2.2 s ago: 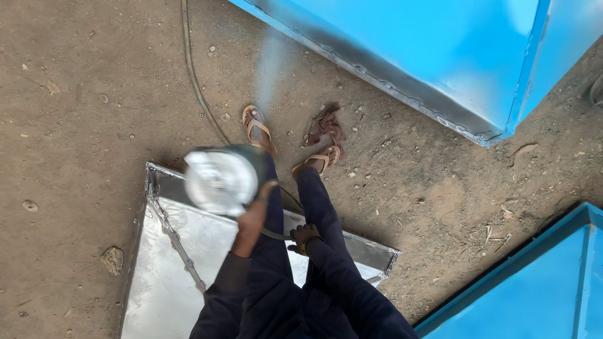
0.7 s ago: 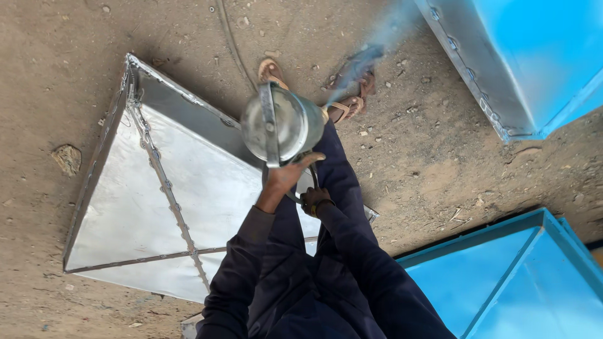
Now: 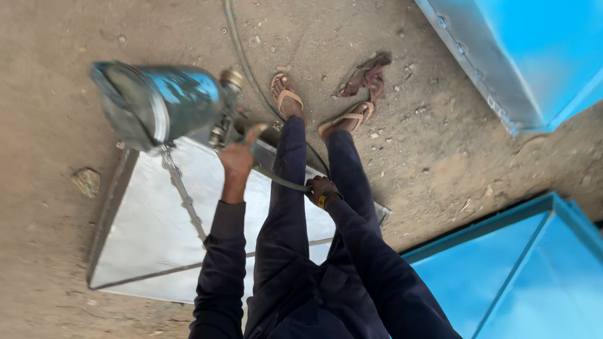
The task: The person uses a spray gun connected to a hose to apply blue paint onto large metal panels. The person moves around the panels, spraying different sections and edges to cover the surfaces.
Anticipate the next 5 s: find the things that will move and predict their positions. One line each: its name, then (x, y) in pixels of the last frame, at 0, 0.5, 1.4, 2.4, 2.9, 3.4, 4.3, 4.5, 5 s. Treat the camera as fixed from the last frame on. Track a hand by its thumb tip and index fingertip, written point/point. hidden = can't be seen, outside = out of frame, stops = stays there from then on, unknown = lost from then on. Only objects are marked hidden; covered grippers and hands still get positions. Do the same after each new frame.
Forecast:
metal spray gun with paint cup: (174, 106) (279, 140) (323, 161) (365, 177) (389, 191) (437, 218) (385, 192) (443, 222) (425, 209)
long grey-green air hose: (251, 77) (252, 74) (287, 94) (308, 121) (335, 159) (377, 176) (355, 153) (373, 172) (379, 181)
left hand: (243, 148)/(253, 129) (306, 173)/(307, 168) (341, 184)/(344, 171) (373, 194)/(382, 183) (401, 206)/(405, 194) (439, 227)/(438, 217) (403, 204)/(409, 195) (440, 228)/(434, 218) (430, 217)/(428, 211)
right hand: (305, 192)/(308, 187) (316, 207)/(319, 200) (371, 209)/(375, 203) (418, 228)/(417, 223) (440, 232)/(437, 226) (464, 241)/(462, 237) (461, 241)/(458, 235) (469, 242)/(466, 236) (484, 239)/(481, 233)

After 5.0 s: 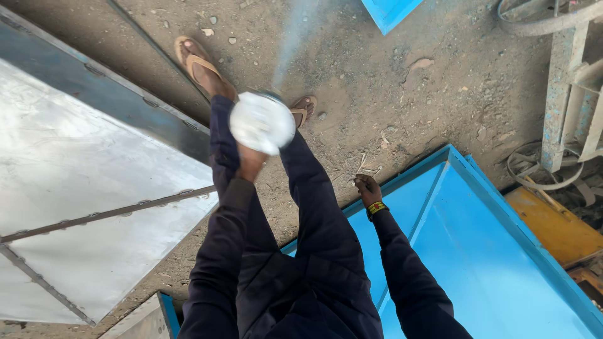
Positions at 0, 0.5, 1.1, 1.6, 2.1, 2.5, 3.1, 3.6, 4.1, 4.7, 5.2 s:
metal spray gun with paint cup: (261, 122) (135, 49) (357, 147) (274, 66) (354, 148) (174, 57) (237, 171) (119, 188) (140, 104) outside outside
long grey-green air hose: (160, 51) outside outside (180, 9) (223, 35) outside hidden hidden hidden hidden hidden
left hand: (271, 138)/(264, 124) (205, 53)/(188, 45) (330, 142)/(329, 122) (310, 98)/(293, 79) (346, 159)/(341, 139) (274, 86)/(250, 66) (293, 196)/(274, 182) (231, 202)/(198, 188) (265, 145)/(238, 123) (267, 57)/outside (253, 37)/outside
right hand: (356, 179)/(356, 174) (356, 172)/(357, 166) (332, 165)/(333, 160) (391, 184)/(390, 179) (388, 179)/(386, 174) (389, 184)/(388, 178) (419, 213)/(418, 201) (405, 224)/(405, 210) (431, 194)/(430, 180) (387, 158)/(387, 127) (261, 229)/(309, 105)

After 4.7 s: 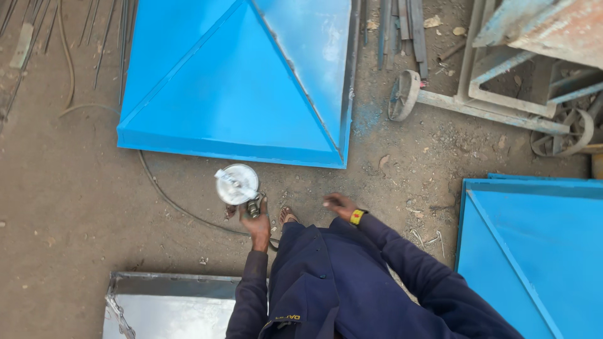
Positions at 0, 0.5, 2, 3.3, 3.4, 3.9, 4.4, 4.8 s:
metal spray gun with paint cup: (239, 187) (243, 183) (333, 172) (292, 192) (291, 184) (318, 165) (281, 100) (294, 133)
long grey-green air hose: (179, 207) (164, 209) (188, 206) (172, 204) (180, 199) (242, 159) (266, 141) (259, 148)
left hand: (264, 202)/(249, 195) (256, 198)/(246, 191) (316, 203)/(295, 182) (291, 208)/(280, 194) (293, 209)/(287, 196) (325, 179)/(318, 169) (298, 112)/(295, 113) (309, 152)/(306, 150)
right hand: (322, 204)/(322, 197) (271, 224)/(272, 202) (310, 189)/(306, 179) (276, 218)/(281, 203) (289, 231)/(298, 194) (300, 224)/(297, 219) (364, 222)/(367, 220) (377, 228)/(379, 229)

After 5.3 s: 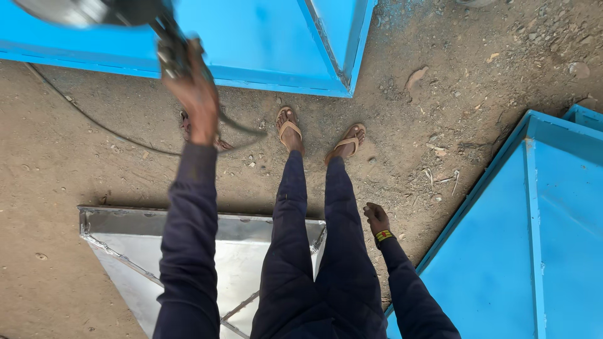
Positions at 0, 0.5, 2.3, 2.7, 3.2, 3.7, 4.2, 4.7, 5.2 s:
metal spray gun with paint cup: (141, 15) (217, 93) outside outside (300, 67) outside outside (208, 6) outside
long grey-green air hose: (141, 144) (139, 143) (113, 131) (119, 131) (146, 122) (122, 89) (128, 93) (137, 104) (144, 100)
left hand: (196, 45)/(186, 40) (252, 129)/(251, 129) outside (189, 44)/(187, 42) (299, 106)/(298, 100) outside outside (251, 74)/(254, 75) (270, 25)/(271, 25)
right hand: (364, 205)/(365, 200) (362, 204)/(364, 200) (363, 190)/(364, 185) (357, 187)/(359, 183) (356, 188)/(356, 184) (359, 197)/(360, 193) (356, 187)/(357, 184) (351, 185)/(351, 183) (348, 191)/(348, 188)

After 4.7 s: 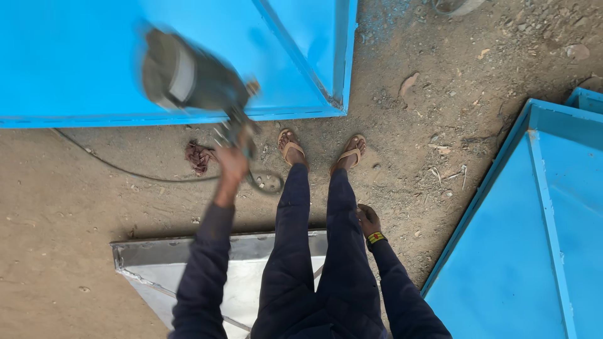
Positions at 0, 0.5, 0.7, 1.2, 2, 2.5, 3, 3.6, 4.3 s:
metal spray gun with paint cup: (200, 80) (208, 45) (168, 10) (233, 105) (363, 221) (433, 232) (469, 240) (469, 183) (479, 106)
long grey-green air hose: (151, 178) (157, 180) (151, 176) (167, 180) (223, 219) (295, 237) (303, 223) (328, 186) (322, 179)
left hand: (246, 130)/(249, 128) (256, 90)/(257, 88) (232, 40)/(227, 33) (271, 144)/(271, 142) (354, 232)/(345, 215) (410, 249)/(384, 239) (399, 258)/(391, 248) (403, 205)/(403, 199) (408, 182)/(408, 172)
right hand: (355, 206)/(356, 201) (354, 211)/(354, 207) (352, 216)/(352, 212) (341, 218)/(342, 214) (340, 241)/(344, 221) (402, 253)/(395, 240) (423, 255)/(417, 235) (419, 191)/(416, 186) (439, 126)/(443, 120)

